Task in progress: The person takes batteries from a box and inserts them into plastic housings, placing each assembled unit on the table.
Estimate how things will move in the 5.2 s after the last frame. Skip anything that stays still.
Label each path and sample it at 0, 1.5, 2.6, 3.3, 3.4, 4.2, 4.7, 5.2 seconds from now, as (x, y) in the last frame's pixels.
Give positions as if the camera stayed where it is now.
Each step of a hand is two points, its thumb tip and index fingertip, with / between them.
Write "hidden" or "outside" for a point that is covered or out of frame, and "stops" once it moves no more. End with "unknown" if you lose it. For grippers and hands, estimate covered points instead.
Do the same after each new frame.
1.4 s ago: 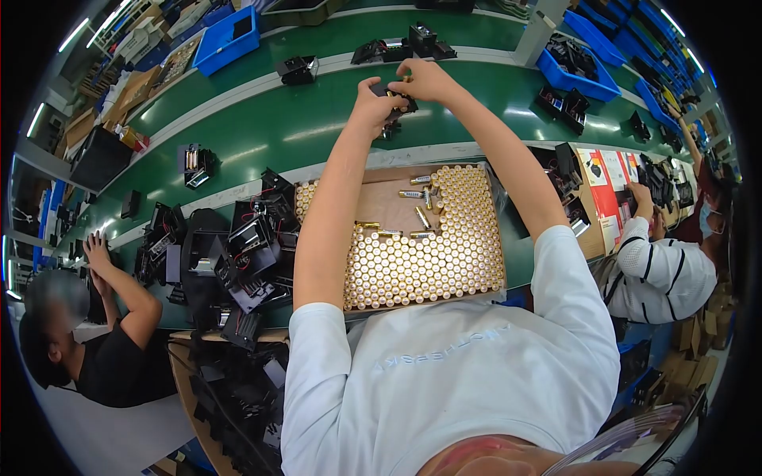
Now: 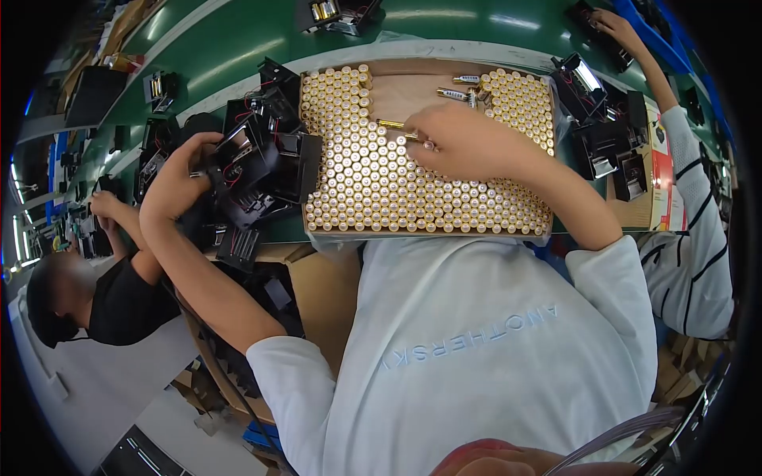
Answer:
black plastic housing: (238, 152) outside outside outside outside (164, 26) stops
handful of gold batteries: (411, 134) outside outside hidden hidden hidden hidden hidden
handful of gold batteries: hidden hidden hidden hidden (467, 124) (491, 87) outside outside
left hand: (210, 178)/(219, 140) outside outside outside outside outside outside outside
right hand: (420, 150)/(416, 134) outside outside (426, 9)/(447, 14) (446, 83)/(455, 68) (501, 88)/(510, 83) outside outside

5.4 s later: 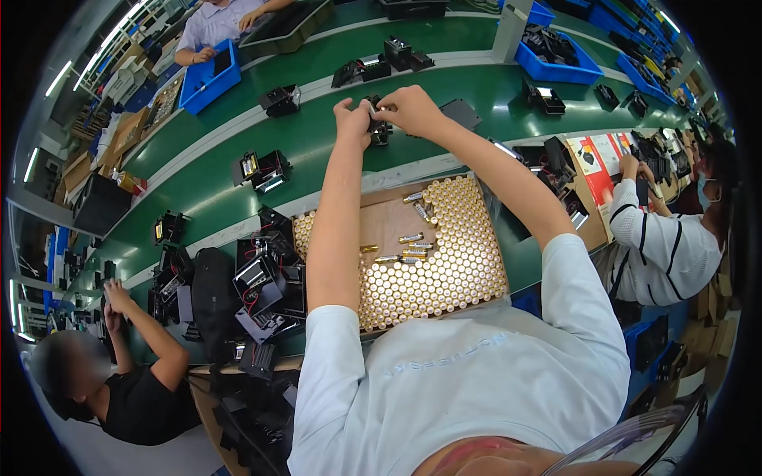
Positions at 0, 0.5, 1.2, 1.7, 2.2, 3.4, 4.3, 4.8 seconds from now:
black plastic housing: (379, 123) (360, 135) (333, 142) (336, 152) (183, 218) stops
black plastic housing: (458, 115) (458, 115) (458, 115) (458, 115) (458, 115) (376, 125) (336, 132) (309, 144)
handful of gold batteries: hidden hidden hidden (414, 247) (416, 252) (411, 111) (359, 132) (337, 139)
left hand: (366, 100)/(351, 100) (356, 105)/(343, 103) (352, 126)/(328, 110) (323, 129)/(301, 118) (377, 127)/(344, 117) (358, 123)/(344, 117) (324, 112)/(313, 116) (311, 125)/(308, 121)
right hand: (378, 120)/(383, 113) (368, 132)/(365, 121) (335, 100)/(359, 106) (364, 172)/(375, 165) (424, 251)/(415, 238) (396, 108)/(407, 112) (335, 130)/(339, 121) (329, 147)/(319, 127)

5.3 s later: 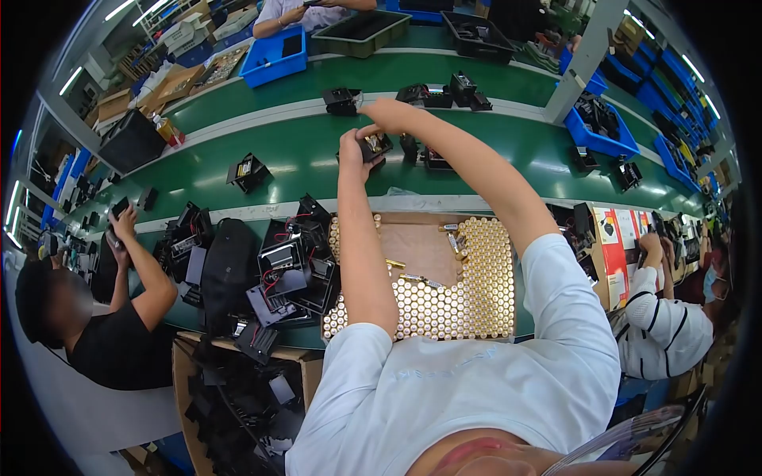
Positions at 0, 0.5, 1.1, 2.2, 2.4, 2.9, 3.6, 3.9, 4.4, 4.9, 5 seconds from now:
black plastic housing: (374, 146) (359, 147) (233, 178) stops
black plastic housing: (431, 155) (431, 155) (431, 155) (399, 160) (395, 154) (443, 155) (430, 164) (427, 165) (421, 164) stops
handful of gold batteries: hidden hidden (425, 277) (427, 278) (420, 258) (432, 128) (427, 139) (424, 144) hidden hidden hidden
left hand: (352, 128)/(362, 127) (371, 145)/(348, 132) (349, 145)/(354, 124) (371, 138)/(356, 126) (371, 134)/(354, 123) (409, 128)/(410, 120) (418, 124)/(430, 131) (419, 126)/(423, 128) (410, 130)/(405, 127) (431, 148)/(414, 123) (428, 146)/(412, 122)
right hand: (358, 134)/(364, 113) (363, 138)/(382, 143) (433, 245)/(441, 234) (432, 284)/(441, 274) (428, 267)/(434, 256) (422, 130)/(431, 138) (441, 143)/(443, 139) (429, 137)/(425, 129) (427, 149)/(419, 139) (408, 110)/(410, 110) (410, 109)/(413, 108)

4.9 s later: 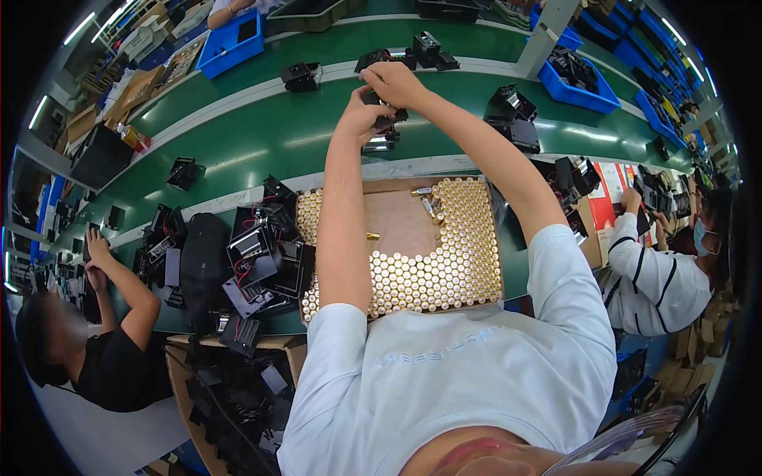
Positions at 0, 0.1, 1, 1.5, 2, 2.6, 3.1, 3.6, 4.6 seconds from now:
black plastic housing: (381, 121) (380, 122) (220, 150) stops
black plastic housing: (517, 132) (517, 132) (517, 132) (517, 132) (517, 132) (473, 112) (507, 123) (481, 112) (452, 109)
handful of gold batteries: hidden hidden (364, 239) (358, 208) (397, 171) (453, 122) (488, 109) (479, 108) (461, 106)
left hand: (394, 111)/(375, 88) (391, 110)/(372, 87) (339, 99)/(320, 85) (365, 90)/(351, 74) (411, 114)/(419, 93) (439, 105)/(433, 93) (473, 79)/(485, 91) (462, 85)/(461, 82) (453, 107)/(435, 82)
right hand: (365, 75)/(367, 75) (367, 74)/(370, 73) (363, 250)/(363, 235) (372, 244)/(355, 207) (361, 236)/(349, 219) (449, 110)/(454, 120) (474, 90)/(488, 101) (471, 110)/(464, 92) (446, 88)/(466, 108)

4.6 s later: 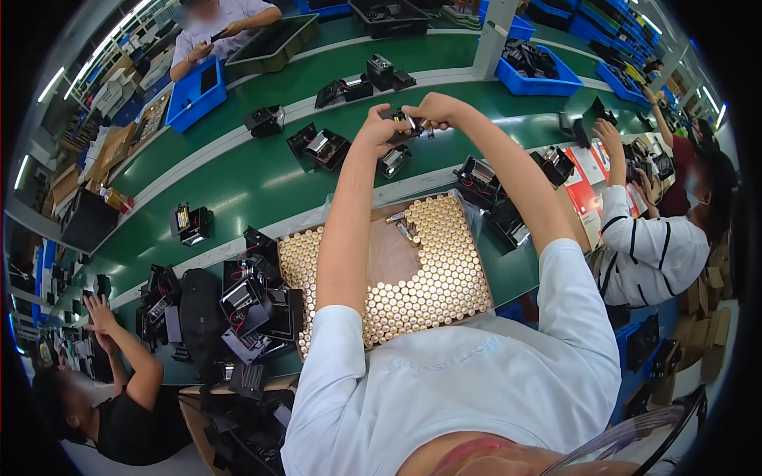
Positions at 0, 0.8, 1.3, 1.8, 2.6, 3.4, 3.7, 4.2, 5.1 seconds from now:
black plastic housing: (399, 140) (253, 212) stops
black plastic housing: (320, 146) (320, 146) (294, 155) (318, 123) (396, 133) (366, 149) (359, 149) (361, 155) (342, 158)
handful of gold batteries: (419, 125) (420, 173) (396, 213) (393, 173) (389, 121) (370, 127) (362, 130) hidden hidden
left hand: (411, 128)/(391, 106) (274, 141)/(272, 138) (280, 130)/(271, 134) (305, 114)/(290, 110) (362, 104)/(377, 104) (357, 122)/(360, 118) (355, 120)/(356, 118) (365, 137)/(341, 122) (364, 131)/(353, 107)
right hand: (402, 110)/(425, 126) (397, 169)/(405, 171) (383, 209)/(387, 206) (380, 225)/(379, 223) (367, 109)/(386, 108) (366, 132)/(362, 123) (363, 118)/(360, 109) (354, 127)/(370, 132) (406, 253)/(391, 245)

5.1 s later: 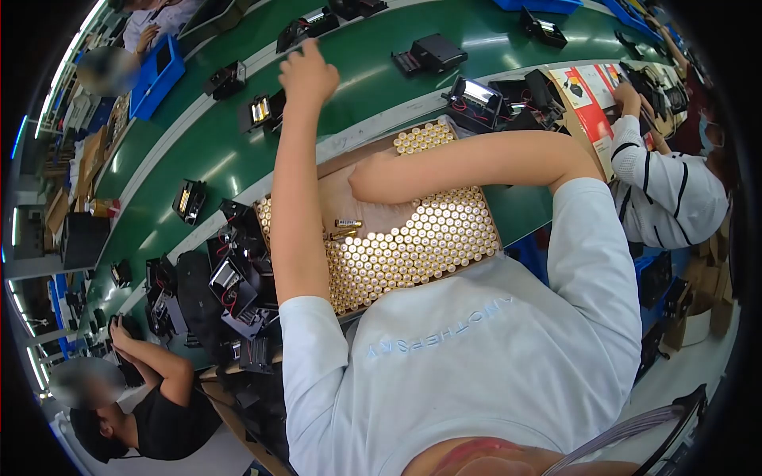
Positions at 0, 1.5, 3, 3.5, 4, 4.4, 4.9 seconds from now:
black plastic housing: (431, 54) (358, 81) (323, 89) (307, 88) (288, 124) (244, 146) (244, 146)
handful of gold batteries: hidden (452, 118) (326, 72) hidden hidden hidden hidden
handful of gold batteries: hidden hidden (346, 229) (346, 229) (346, 229) (343, 227) (378, 183)
left hand: (329, 66)/(312, 43) (372, 50)/(342, 54) (318, 61)/(303, 60) (326, 70)/(296, 62) (275, 92)/(254, 88) (285, 87)/(266, 74) (332, 73)/(325, 58)
right hand: (397, 195)/(379, 188) (444, 113)/(452, 108) (336, 79)/(330, 69) (307, 51)/(318, 50) (321, 201)/(337, 180) (346, 228)/(344, 217) (389, 194)/(389, 187)

